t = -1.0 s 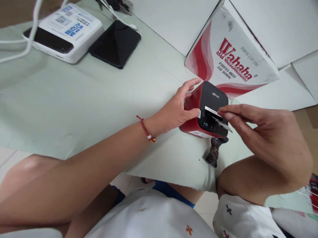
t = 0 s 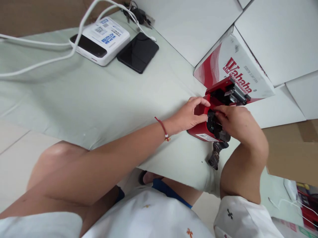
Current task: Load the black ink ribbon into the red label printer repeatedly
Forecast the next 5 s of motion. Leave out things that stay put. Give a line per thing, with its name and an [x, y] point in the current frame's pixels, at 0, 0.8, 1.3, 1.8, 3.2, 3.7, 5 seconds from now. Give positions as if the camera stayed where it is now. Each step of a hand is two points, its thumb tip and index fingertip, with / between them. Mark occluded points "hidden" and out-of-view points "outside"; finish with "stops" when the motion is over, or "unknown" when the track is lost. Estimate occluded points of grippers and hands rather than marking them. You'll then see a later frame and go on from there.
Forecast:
black ink ribbon roll: [215, 121] [250, 120] [234, 134] [210, 154] stops
black ink ribbon roll: [217, 152] [217, 152] [217, 152] [238, 158] [219, 132] hidden hidden
left hand: [204, 117]/[210, 107] [205, 118]/[209, 108] [204, 117]/[209, 109] [204, 116]/[209, 109] [216, 137]/[217, 133] [214, 137]/[216, 137] [204, 114]/[204, 100]
right hand: [219, 113]/[211, 110] [250, 119]/[250, 115] [231, 134]/[231, 132] [244, 166]/[235, 153] [241, 95]/[232, 92] [228, 119]/[221, 111] [223, 125]/[227, 111]

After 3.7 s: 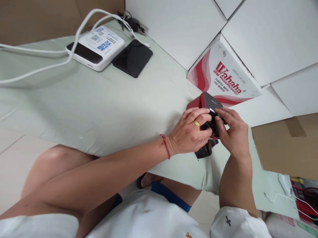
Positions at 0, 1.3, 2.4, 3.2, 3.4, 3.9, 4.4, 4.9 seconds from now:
black ink ribbon roll: [204, 149] [204, 149] [204, 149] [204, 149] [204, 149] [203, 148] [221, 113] [207, 122]
black ink ribbon roll: hidden hidden [212, 119] [231, 117] [230, 140] [214, 155] stops
left hand: [207, 135]/[210, 135] [198, 114]/[197, 101] [195, 116]/[196, 98] [196, 116]/[196, 101] stops
right hand: [219, 118]/[213, 110] [216, 123]/[220, 110] [216, 130]/[212, 124] [230, 125]/[229, 117] [232, 141]/[231, 139] [208, 139]/[207, 136] [222, 118]/[220, 108] [202, 112]/[198, 107]

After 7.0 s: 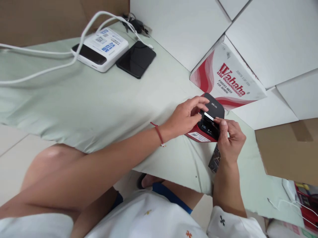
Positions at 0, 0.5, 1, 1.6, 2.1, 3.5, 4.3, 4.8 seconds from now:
black ink ribbon roll: [207, 125] [207, 125] [207, 125] [208, 120] [222, 118] [203, 154] stops
black ink ribbon roll: [215, 160] [215, 160] [215, 160] [215, 160] [215, 160] [220, 149] [209, 115] [207, 120]
left hand: [197, 116]/[209, 105] [194, 115]/[197, 90] [196, 117]/[198, 100] [197, 117]/[199, 103] [198, 117]/[198, 105] [198, 117]/[197, 105] [197, 117]/[197, 105] [207, 130]/[212, 121]
right hand: [222, 122]/[213, 121] [215, 144]/[208, 139] [217, 116]/[213, 113] [205, 115]/[201, 107] [225, 120]/[228, 110] [223, 151]/[223, 146] [209, 114]/[206, 106] [204, 115]/[199, 110]

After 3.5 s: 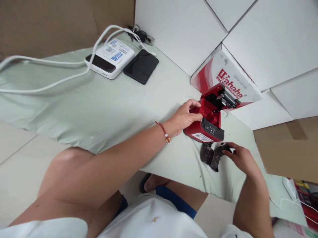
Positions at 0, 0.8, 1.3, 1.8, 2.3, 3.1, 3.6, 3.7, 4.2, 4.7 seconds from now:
black ink ribbon roll: [222, 149] [211, 117] [209, 122] [214, 133] [212, 131] [210, 129] [209, 126] [210, 124] [234, 126] [222, 158]
left hand: [202, 119]/[200, 108] [200, 119]/[200, 108] [210, 131]/[214, 122] [210, 137]/[214, 139] [212, 129]/[222, 119] [202, 119]/[199, 93] [202, 120]/[202, 105] stops
right hand: [225, 151]/[225, 146] [210, 116]/[207, 109] [206, 116]/[201, 112] [227, 104]/[228, 94] [222, 123]/[212, 121] [216, 140]/[210, 137] [218, 116]/[215, 113] [212, 115]/[208, 112] [237, 129]/[233, 122] [218, 137]/[215, 132]

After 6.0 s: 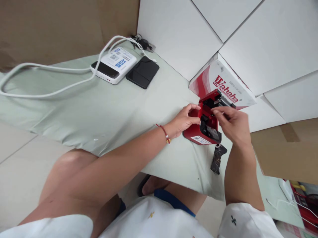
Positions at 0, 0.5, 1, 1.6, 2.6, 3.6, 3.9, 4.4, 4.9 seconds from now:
black ink ribbon roll: [209, 128] [209, 128] [209, 128] [209, 128] hidden [242, 122] [209, 149] [205, 153] [205, 153]
black ink ribbon roll: [219, 156] [219, 156] [219, 156] [219, 156] [219, 156] [219, 156] [219, 156] [224, 147] [243, 116]
left hand: [199, 123]/[200, 110] [208, 137]/[216, 130] [204, 138]/[211, 130] [199, 122]/[200, 106] [199, 124]/[197, 103] [198, 123]/[196, 112] stops
right hand: [215, 109]/[210, 108] [227, 118]/[224, 107] [221, 132]/[212, 126] [220, 132]/[212, 126] [209, 134]/[206, 138] [240, 126]/[237, 122] [215, 137]/[211, 131] [218, 151]/[212, 143] [222, 127]/[213, 121]

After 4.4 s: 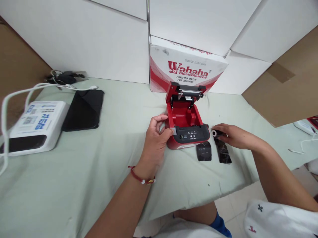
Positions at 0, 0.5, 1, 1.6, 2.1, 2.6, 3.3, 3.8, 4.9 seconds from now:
black ink ribbon roll: [219, 136] [196, 119] [186, 130] [191, 130] [197, 134] [202, 128] [205, 141] [205, 137] [213, 124]
left hand: [174, 129]/[167, 118] [174, 129]/[167, 119] [174, 129]/[168, 119] [192, 142]/[194, 136] [187, 146]/[194, 141] [177, 128]/[169, 111] [174, 128]/[158, 108] [178, 128]/[164, 113] [177, 130]/[168, 119]
right hand: [218, 136]/[208, 131] [199, 121]/[188, 118] [183, 118]/[181, 119] [189, 101]/[184, 87] [203, 116]/[199, 123] [203, 120]/[195, 126] [192, 128]/[192, 130] [198, 120]/[195, 126] [207, 120]/[202, 116]

